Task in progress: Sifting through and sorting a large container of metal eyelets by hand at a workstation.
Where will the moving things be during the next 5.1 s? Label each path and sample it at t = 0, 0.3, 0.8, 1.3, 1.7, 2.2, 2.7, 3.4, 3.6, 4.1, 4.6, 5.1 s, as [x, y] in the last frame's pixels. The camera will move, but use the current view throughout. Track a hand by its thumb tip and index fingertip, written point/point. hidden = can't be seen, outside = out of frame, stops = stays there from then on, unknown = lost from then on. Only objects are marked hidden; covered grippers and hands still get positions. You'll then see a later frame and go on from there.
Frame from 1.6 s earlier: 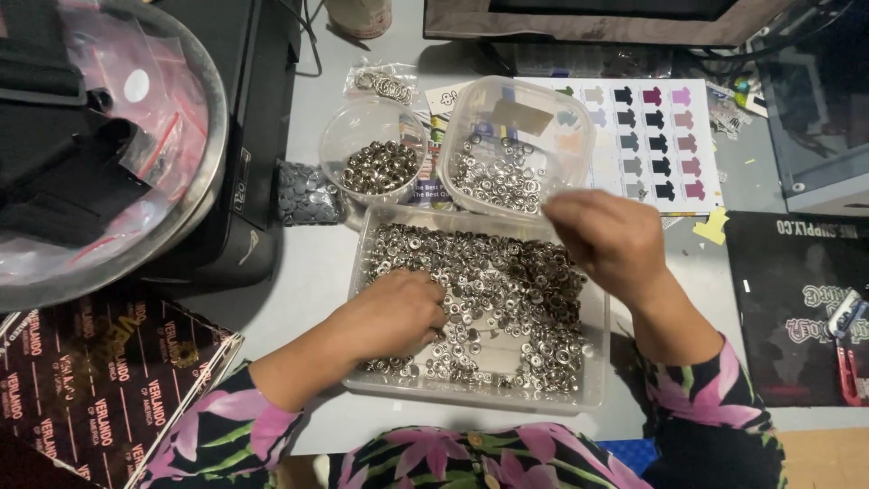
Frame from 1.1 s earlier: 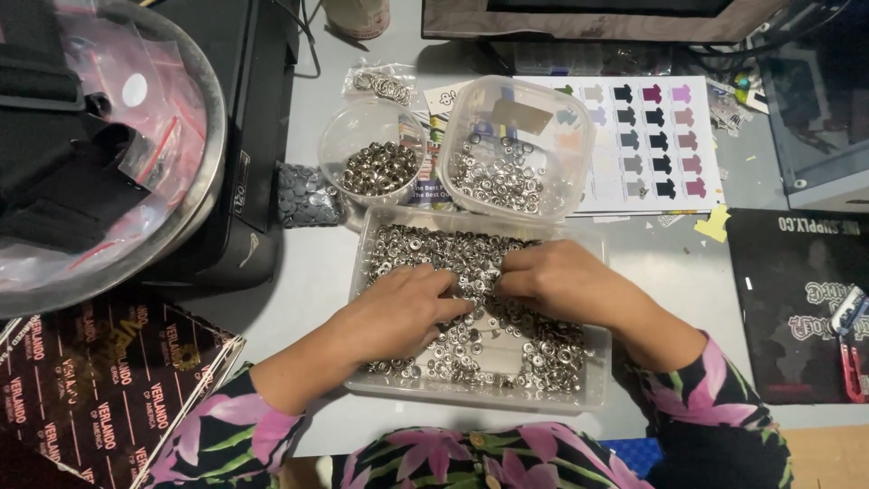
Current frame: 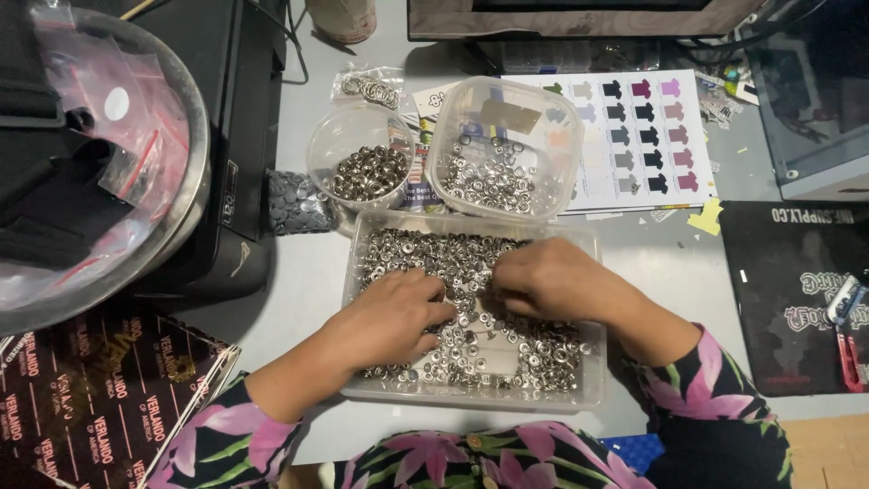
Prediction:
small metal eyelet: hidden [576, 178] [550, 178] hidden hidden hidden hidden hidden hidden hidden hidden hidden
left hand: [431, 338]/[449, 313] [430, 329]/[447, 300] [426, 323]/[441, 294] [425, 328]/[444, 297] stops
right hand: [506, 296]/[500, 292] [582, 191]/[569, 181] [561, 184]/[548, 183] [512, 321]/[504, 333] [523, 293]/[511, 296] [533, 295]/[533, 293] [519, 305]/[513, 305] [521, 298]/[521, 295] [529, 282]/[524, 281] [528, 284]/[521, 291] [526, 303]/[523, 302] [512, 314]/[505, 322]

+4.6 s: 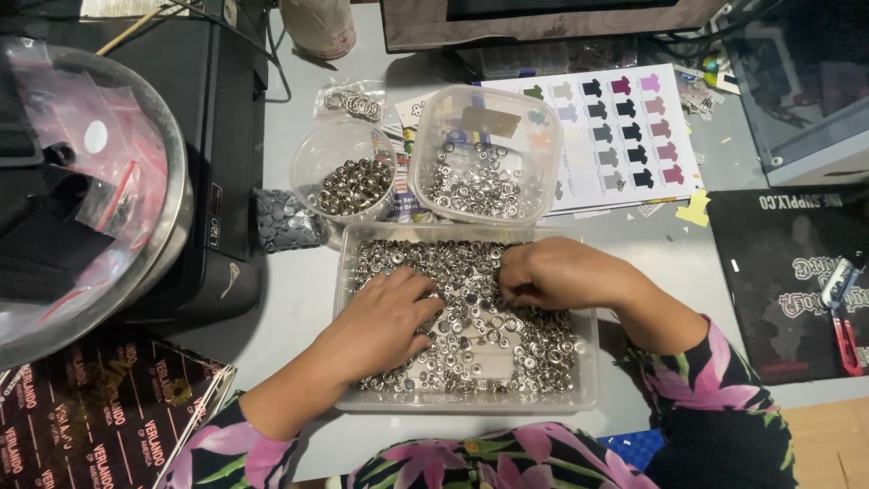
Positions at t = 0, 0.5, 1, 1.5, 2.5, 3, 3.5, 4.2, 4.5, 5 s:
right hand: [516, 303]/[513, 302] [504, 315]/[498, 323] [509, 278]/[501, 283] [544, 200]/[529, 203] [504, 334]/[513, 335] [495, 343]/[507, 344] [509, 321]/[515, 327] [544, 183]/[531, 186] [526, 267]/[517, 274] [537, 255]/[526, 259]

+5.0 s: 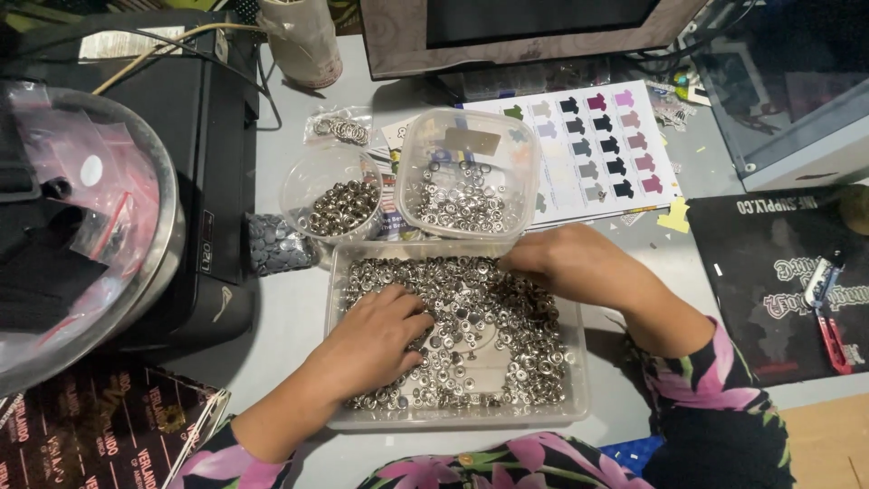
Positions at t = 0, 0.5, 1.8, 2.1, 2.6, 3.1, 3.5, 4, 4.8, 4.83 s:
left hand: [415, 359]/[423, 326] [461, 372]/[443, 340] [467, 321]/[462, 309] [336, 211]/[330, 208] [364, 227]/[355, 223] [468, 321]/[456, 318] [428, 315]/[426, 287] [402, 318]/[415, 319] [429, 309]/[435, 310] [431, 310]/[434, 311]
right hand: [521, 271]/[512, 276] [451, 361]/[476, 351] [473, 327]/[463, 322] [550, 258]/[537, 267] [512, 282]/[509, 289] [474, 322]/[480, 319] [531, 206]/[528, 202] [532, 295]/[514, 283] [538, 303]/[525, 307] [537, 304]/[524, 309]

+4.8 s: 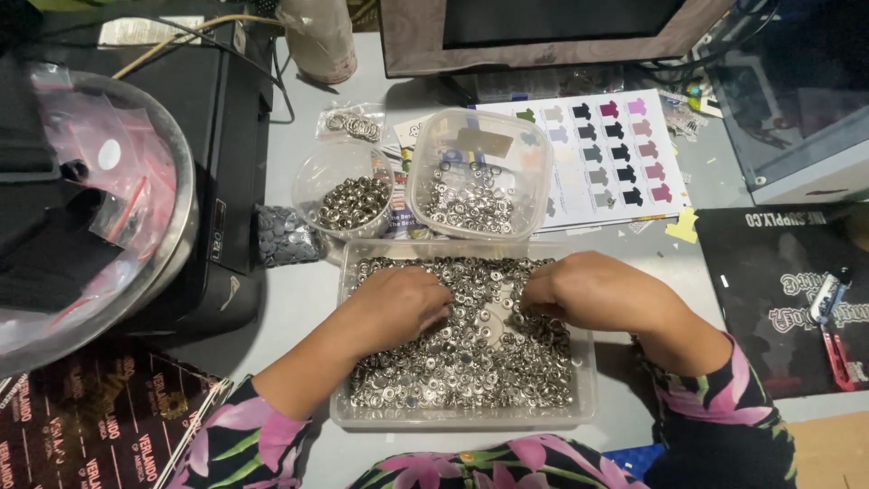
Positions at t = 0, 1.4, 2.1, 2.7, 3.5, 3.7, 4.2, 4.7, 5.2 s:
left hand: [437, 309]/[440, 310] [439, 328]/[442, 320] [403, 315]/[417, 316] [419, 301]/[433, 297] [428, 289]/[433, 279] [423, 296]/[430, 288] [388, 369]/[405, 346] [430, 315]/[449, 304] [403, 328]/[416, 317]
right hand: [544, 308]/[532, 312] [493, 312]/[482, 310] [493, 309]/[490, 307] [482, 292]/[484, 283] [509, 374]/[503, 371] [512, 377]/[510, 373] [532, 261]/[512, 258] [543, 223]/[530, 213] [536, 197]/[529, 195]

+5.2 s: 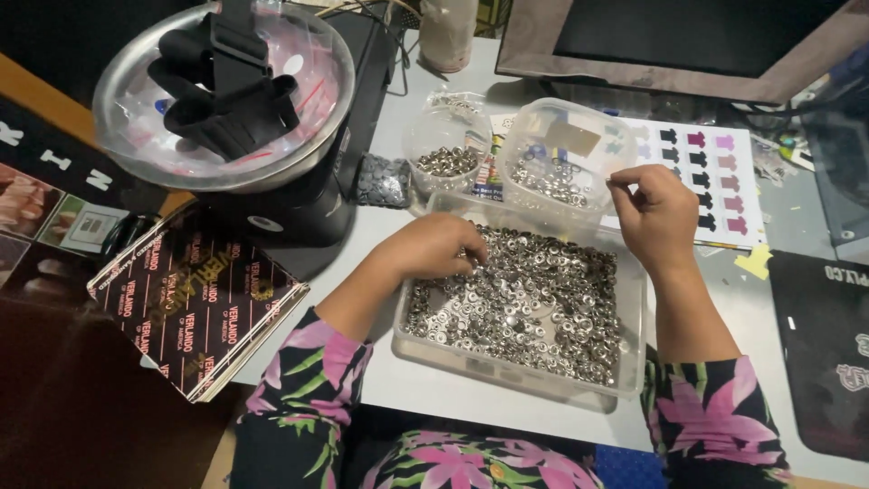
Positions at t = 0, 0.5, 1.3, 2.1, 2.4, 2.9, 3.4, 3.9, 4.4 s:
left hand: [471, 270]/[484, 265] [453, 315]/[460, 306] [431, 165]/[430, 160] [445, 299]/[448, 287] [450, 283]/[459, 279] [449, 295]/[459, 294] [447, 294]/[456, 296] [445, 291]/[453, 289] [444, 283]/[448, 288]
right hand: [619, 182]/[613, 177] [616, 182]/[608, 174] [537, 279]/[498, 261] [522, 330]/[509, 320] [527, 330]/[469, 333] [522, 333]/[496, 315] [521, 313]/[505, 299] [521, 317]/[514, 312] [483, 292]/[479, 284]

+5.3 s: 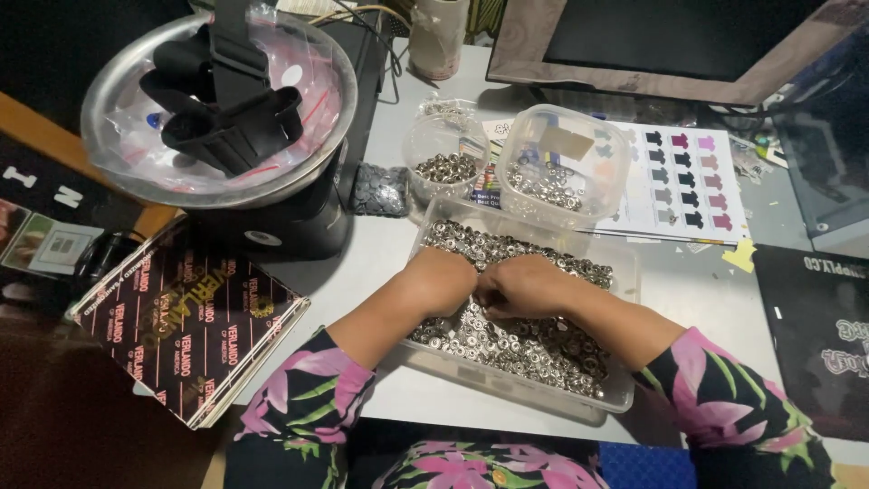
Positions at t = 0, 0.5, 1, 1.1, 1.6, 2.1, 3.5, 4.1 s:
left hand: [451, 297]/[454, 300] [448, 291]/[448, 293] [466, 294]/[465, 290] [470, 285]/[471, 281] [544, 169]/[543, 165] [466, 290]/[483, 260] [477, 262]/[476, 259] [490, 263]/[494, 264]
right hand: [489, 313]/[490, 308] [613, 165]/[610, 159] [609, 160]/[596, 160] [587, 170]/[582, 168] [622, 180]/[613, 174] [540, 275]/[516, 255] [594, 276]/[577, 283] [579, 283]/[568, 280]

